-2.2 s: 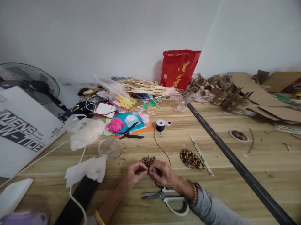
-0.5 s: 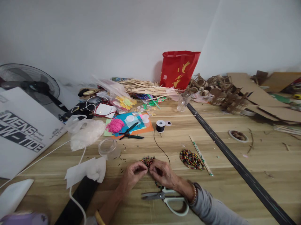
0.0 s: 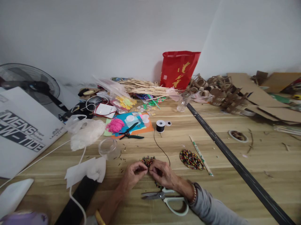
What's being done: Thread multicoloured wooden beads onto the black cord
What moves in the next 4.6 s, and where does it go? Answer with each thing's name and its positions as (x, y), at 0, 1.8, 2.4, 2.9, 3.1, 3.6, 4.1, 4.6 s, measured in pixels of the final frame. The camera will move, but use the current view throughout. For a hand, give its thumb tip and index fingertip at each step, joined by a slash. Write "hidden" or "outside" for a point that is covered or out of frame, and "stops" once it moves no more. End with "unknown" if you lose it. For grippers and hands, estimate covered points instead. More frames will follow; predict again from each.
black beading cord: (169, 161) (169, 166) (169, 166) (165, 175) (162, 180) (166, 162) stops

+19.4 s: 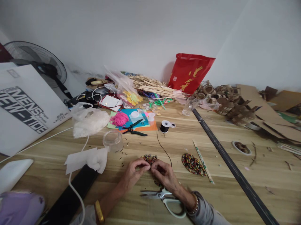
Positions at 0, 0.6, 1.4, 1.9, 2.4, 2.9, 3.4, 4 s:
left hand: (149, 166)/(150, 169) (150, 168)/(149, 171) (139, 170)/(142, 174) (142, 170)/(144, 173) (139, 170)/(143, 171) (145, 168)/(146, 170) (146, 167)/(147, 170) (146, 167)/(146, 167)

